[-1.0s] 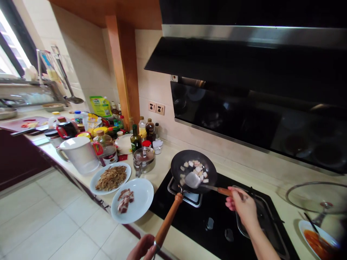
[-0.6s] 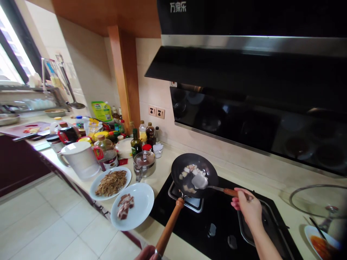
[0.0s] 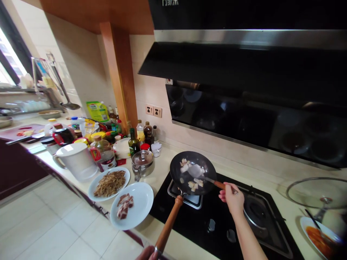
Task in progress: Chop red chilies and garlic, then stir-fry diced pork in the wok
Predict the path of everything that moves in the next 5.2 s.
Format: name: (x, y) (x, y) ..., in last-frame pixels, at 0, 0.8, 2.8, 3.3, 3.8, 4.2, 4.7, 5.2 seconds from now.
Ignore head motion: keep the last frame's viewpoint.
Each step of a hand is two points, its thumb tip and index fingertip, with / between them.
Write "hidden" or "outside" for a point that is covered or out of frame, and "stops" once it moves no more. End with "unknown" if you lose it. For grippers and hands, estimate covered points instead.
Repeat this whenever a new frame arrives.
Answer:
metal spatula with wooden handle: (208, 179) (206, 184) (216, 181) (213, 184) (212, 184) (206, 175) (200, 167) (195, 169)
right hand: (229, 186)/(227, 185) (225, 191)/(224, 190) (221, 187)/(221, 187) (222, 187)/(222, 189) (223, 184)/(223, 185) (215, 176)/(215, 176) (207, 168)/(206, 169) (200, 173)/(199, 172)

